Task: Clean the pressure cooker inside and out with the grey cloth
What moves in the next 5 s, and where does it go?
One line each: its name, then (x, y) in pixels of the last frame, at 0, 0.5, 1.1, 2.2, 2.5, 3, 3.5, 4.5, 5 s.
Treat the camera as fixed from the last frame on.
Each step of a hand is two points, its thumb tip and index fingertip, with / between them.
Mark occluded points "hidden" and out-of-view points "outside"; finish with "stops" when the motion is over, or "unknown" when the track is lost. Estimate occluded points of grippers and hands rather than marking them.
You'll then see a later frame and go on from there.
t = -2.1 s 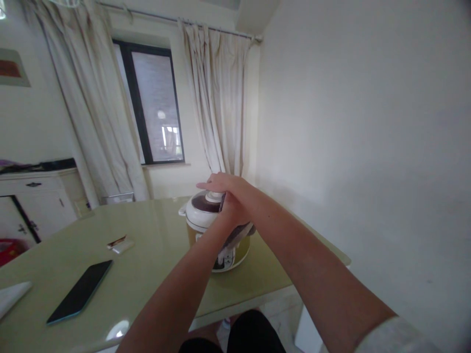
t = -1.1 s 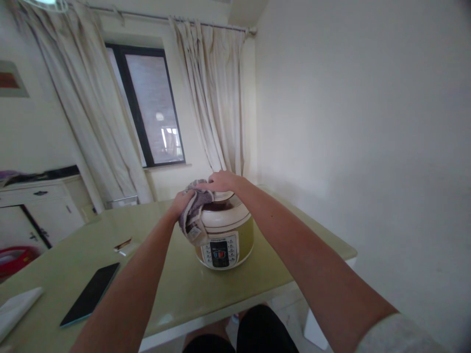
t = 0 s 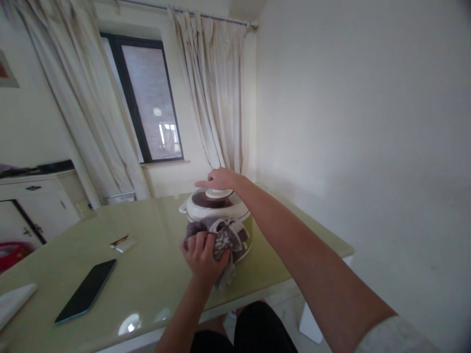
grey cloth: (221, 240) (244, 241) (215, 219) (221, 208) (235, 235) (255, 201) (261, 222) (206, 240) (226, 240)
left hand: (224, 242)/(215, 236) (250, 248)/(259, 241) (220, 217)/(223, 197) (193, 220)/(200, 206) (194, 220)/(202, 205) (195, 220)/(202, 204) (195, 223)/(193, 203) (180, 212)/(195, 207) (194, 224)/(187, 208)
right hand: (192, 186)/(211, 187) (209, 204)/(208, 186) (212, 241)/(222, 210) (225, 215)/(227, 197) (230, 252)/(237, 232) (254, 202)/(259, 195) (258, 216)/(257, 206) (207, 258)/(202, 246) (234, 257)/(226, 249)

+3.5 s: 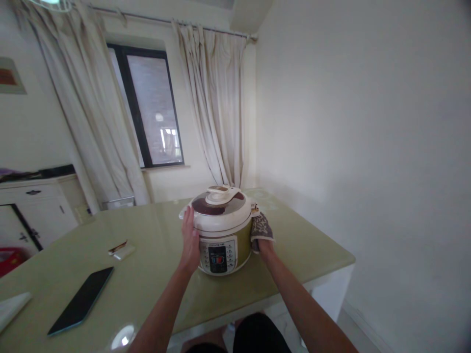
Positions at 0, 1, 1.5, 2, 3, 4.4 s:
grey cloth: (261, 229) (205, 249) (226, 248) (208, 219) (197, 246) (187, 239)
left hand: (195, 231)/(193, 210) (180, 220)/(195, 214) (193, 232)/(187, 215) (195, 240)/(198, 222) (193, 223)/(194, 219) (190, 212)/(186, 213)
right hand: (258, 224)/(257, 214) (206, 267)/(201, 255) (233, 266)/(225, 258) (208, 240)/(207, 226) (221, 199)/(222, 185) (220, 198)/(221, 187)

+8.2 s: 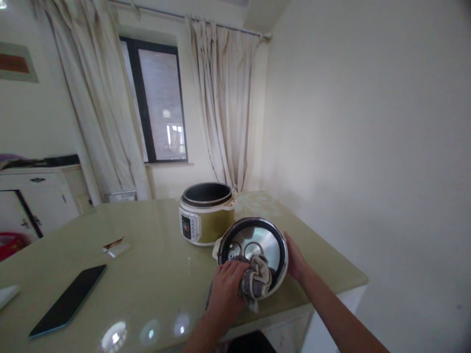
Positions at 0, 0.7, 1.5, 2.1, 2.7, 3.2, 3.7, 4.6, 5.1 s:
grey cloth: (250, 280) (253, 253) (252, 241) (262, 251) (258, 236) (249, 275) (254, 240) (253, 229) (253, 280)
left hand: (243, 283)/(250, 270) (246, 229)/(252, 230) unknown

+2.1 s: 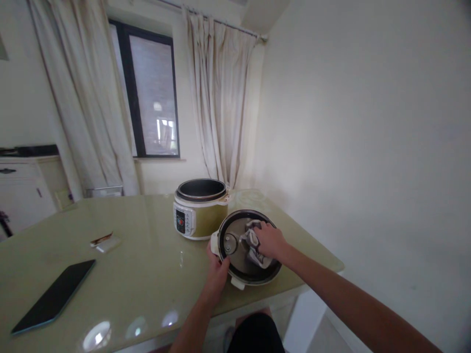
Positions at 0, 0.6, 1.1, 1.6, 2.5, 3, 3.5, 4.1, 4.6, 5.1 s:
grey cloth: (255, 244) (251, 230) (242, 266) (247, 234) (246, 224) (246, 270) (248, 267) (235, 252) (244, 234) (238, 254)
round pressure cooker lid: (249, 247) (248, 245) (248, 246) (247, 246) (242, 247) (244, 247) (242, 245) (242, 245) stops
left hand: (229, 253)/(213, 237) (230, 255)/(212, 237) (228, 255)/(212, 237) (226, 252)/(212, 235) (225, 255)/(208, 238) (224, 254)/(209, 238) (223, 254)/(206, 239) (222, 256)/(206, 240) (224, 255)/(207, 239) (219, 258)/(204, 240)
right hand: (260, 244)/(255, 233) (254, 234)/(247, 222) (241, 277)/(235, 259) (246, 230)/(242, 220) (245, 221)/(241, 218) (243, 272)/(241, 261) (247, 259)/(241, 251) (230, 249)/(227, 240) (242, 230)/(237, 220) (254, 232)/(255, 215)

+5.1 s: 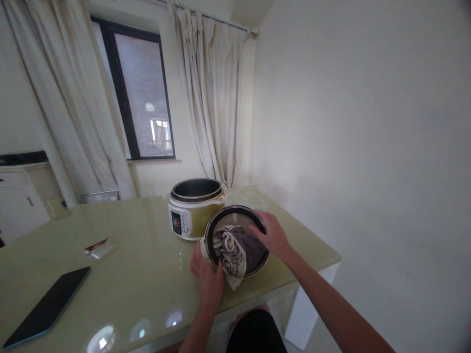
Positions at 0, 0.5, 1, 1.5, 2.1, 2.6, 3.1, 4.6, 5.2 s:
grey cloth: (235, 251) (246, 239) (242, 241) (223, 232) (242, 255) (220, 216) (238, 264) (214, 245) (243, 240)
round pressure cooker lid: (235, 242) (231, 250) (229, 245) (225, 247) (227, 245) (225, 247) stops
left hand: (217, 256)/(200, 240) (251, 248)/(255, 232) (249, 249)/(249, 240) (223, 241)/(230, 233) (244, 260)/(248, 247) (222, 221)/(229, 215) (239, 267)/(245, 253) (226, 254)/(231, 252) (244, 229)/(245, 221)
right hand: (251, 229)/(251, 212) (257, 223)/(251, 229) (260, 232)/(250, 233) (257, 234)/(250, 226) stops

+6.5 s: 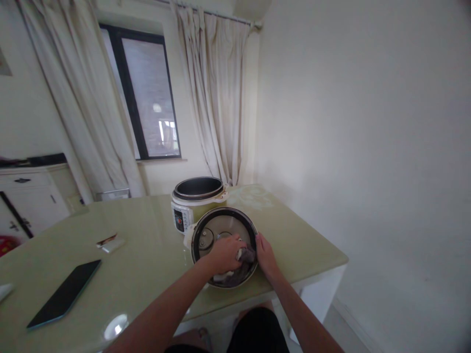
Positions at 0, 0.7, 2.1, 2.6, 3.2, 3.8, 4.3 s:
grey cloth: (238, 265) (240, 248) (218, 242) (223, 263) (232, 266) (223, 247) (228, 267)
left hand: (239, 261)/(244, 252) (246, 251)/(248, 239) (217, 235)/(223, 227) (222, 259)/(231, 251) (234, 263)/(240, 251) (225, 238)/(229, 229) (227, 267)/(233, 253)

